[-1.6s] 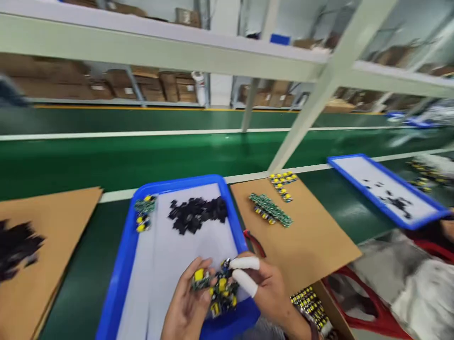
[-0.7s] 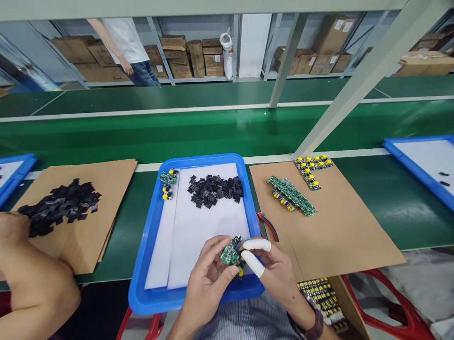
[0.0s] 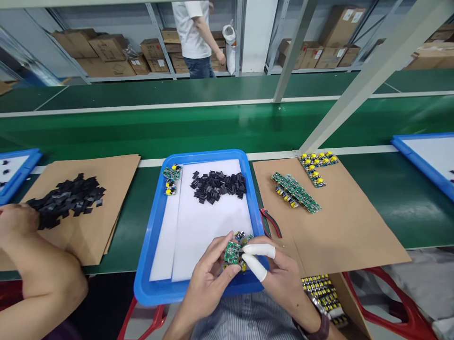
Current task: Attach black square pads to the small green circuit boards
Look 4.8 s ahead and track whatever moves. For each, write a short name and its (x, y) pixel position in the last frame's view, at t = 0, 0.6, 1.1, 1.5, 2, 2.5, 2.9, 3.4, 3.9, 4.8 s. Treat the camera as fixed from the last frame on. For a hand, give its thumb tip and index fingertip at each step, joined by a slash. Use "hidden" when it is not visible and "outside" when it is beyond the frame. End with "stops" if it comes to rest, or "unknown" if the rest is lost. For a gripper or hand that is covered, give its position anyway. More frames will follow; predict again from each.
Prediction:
small green circuit board with yellow transformer: (233, 253) (236, 256) (235, 258) (233, 260) (234, 260) (237, 262) (237, 264) (236, 266) (234, 265) (218, 248)
black square pad: (240, 252) (240, 255) (238, 255) (237, 257) (238, 256) (241, 259) (241, 261) (239, 262) (236, 261) hidden
left hand: (237, 263)/(234, 234) (238, 267)/(238, 247) (236, 270)/(239, 249) (236, 272)/(239, 250) (237, 270)/(239, 248) (240, 272)/(241, 249) (241, 276)/(242, 252) (242, 277)/(243, 254) (239, 271)/(237, 251) (217, 248)/(223, 233)
right hand: (248, 257)/(243, 252) (248, 259)/(240, 259) (245, 259)/(240, 262) (245, 262)/(241, 264) (242, 261)/(243, 260) (248, 263)/(246, 265) (249, 266)/(246, 269) (244, 267)/(242, 267) (250, 276)/(236, 263) (244, 274)/(233, 256)

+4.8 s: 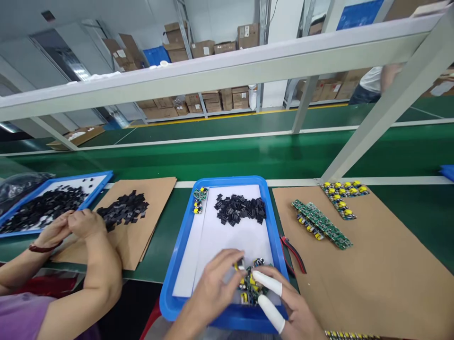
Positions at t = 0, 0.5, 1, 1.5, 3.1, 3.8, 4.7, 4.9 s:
small green circuit board with yellow transformer: (240, 267) (195, 203) stops
small green circuit board with yellow transformer: hidden (242, 281) (239, 278) (240, 278) (243, 290) (256, 283) stops
black square pad: hidden hidden hidden hidden (271, 290) (260, 281) (255, 279) (255, 279)
left hand: (239, 267)/(245, 252) (197, 206)/(194, 196) (245, 283)/(245, 264) (242, 280)/(248, 273) (245, 301)/(235, 294) (258, 300)/(254, 277) (255, 296)/(252, 275) (256, 298)/(252, 279)
right hand: (265, 300)/(254, 277) (294, 282)/(285, 266) (268, 220)/(258, 219) (260, 230)/(255, 232) (279, 302)/(276, 289) (267, 289)/(262, 282) (264, 285)/(259, 286) (264, 284)/(260, 287)

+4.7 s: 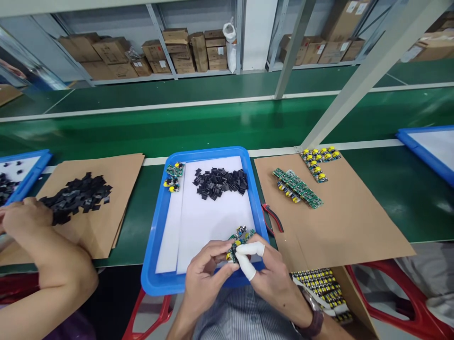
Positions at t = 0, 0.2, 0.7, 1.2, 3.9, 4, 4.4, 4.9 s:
small green circuit board with yellow transformer: (233, 252) (234, 252) (233, 253) (233, 259) (179, 179) (180, 181) (182, 185) (182, 185)
left hand: (236, 264)/(232, 247) (237, 265)/(233, 251) (238, 265)/(234, 251) (239, 270)/(235, 254) (182, 188)/(187, 186) (180, 192)/(187, 187) (221, 251)/(224, 239) (231, 263)/(229, 243)

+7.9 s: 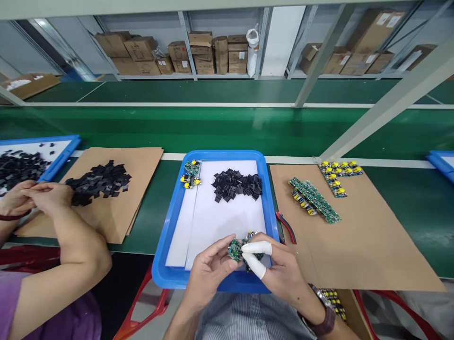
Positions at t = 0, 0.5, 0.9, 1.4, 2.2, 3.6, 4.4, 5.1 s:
small green circuit board with yellow transformer: (236, 250) (239, 253) (238, 251) (237, 252) (239, 257) (232, 252) (248, 274) (241, 265)
black square pad: (241, 249) (240, 250) (239, 247) (239, 249) (240, 253) (234, 251) (246, 268) (245, 263)
left hand: (236, 261)/(235, 237) (240, 262)/(238, 245) (241, 261)/(238, 244) (239, 261)/(237, 245) (241, 266)/(240, 249) (234, 260)/(230, 243) (253, 284)/(253, 262) (245, 273)/(239, 252)
right hand: (249, 256)/(240, 253) (248, 257)/(241, 260) (246, 253)/(243, 260) (245, 254)/(238, 252) (247, 259)/(242, 262) (246, 265)/(232, 253) (259, 269)/(254, 264) (251, 282)/(247, 261)

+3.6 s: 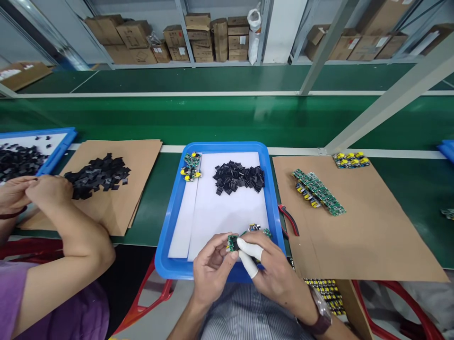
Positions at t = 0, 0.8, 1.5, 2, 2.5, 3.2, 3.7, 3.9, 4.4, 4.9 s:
small green circuit board with yellow transformer: (233, 244) (250, 265) (243, 256) (239, 253) (240, 253) (242, 256) (235, 251) (236, 245) (235, 241) (208, 196)
black square pad: (236, 243) (248, 260) (247, 254) (241, 251) (242, 251) (242, 253) hidden hidden hidden hidden
left hand: (235, 252)/(232, 235) (255, 275)/(255, 254) (246, 265)/(240, 244) (243, 262)/(237, 243) (244, 261)/(238, 243) (248, 261)/(243, 246) (242, 258)/(238, 243) (242, 254)/(239, 240) (247, 255)/(242, 239) unknown
right hand: (247, 257)/(233, 245) (261, 261)/(255, 256) (252, 273)/(249, 253) (246, 269)/(241, 252) (246, 270)/(240, 250) (251, 268)/(240, 256) (245, 279)/(233, 251) (246, 278)/(237, 249) (258, 259)/(248, 245) (263, 247)/(260, 232)

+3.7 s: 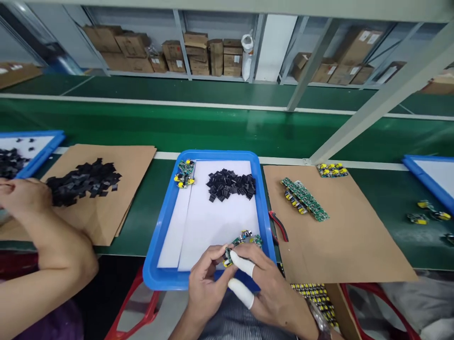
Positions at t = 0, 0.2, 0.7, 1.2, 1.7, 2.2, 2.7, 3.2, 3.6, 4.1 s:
small green circuit board with yellow transformer: (228, 258) (230, 252) (228, 247) (202, 203) (187, 175) (179, 179) stops
small green circuit board with yellow transformer: hidden hidden hidden hidden (238, 248) (237, 247) (234, 249) (222, 238) (235, 235) (239, 232)
black square pad: hidden hidden hidden hidden hidden hidden hidden (247, 202) (241, 229) (256, 230)
right hand: (238, 286)/(226, 256) (239, 285)/(231, 254) (251, 264)/(242, 250) (256, 252)/(253, 237) (273, 260)/(266, 248) (261, 200)/(251, 200) (259, 196)/(250, 198) (255, 200)/(246, 197) (250, 237)/(240, 226) (264, 233)/(259, 226)

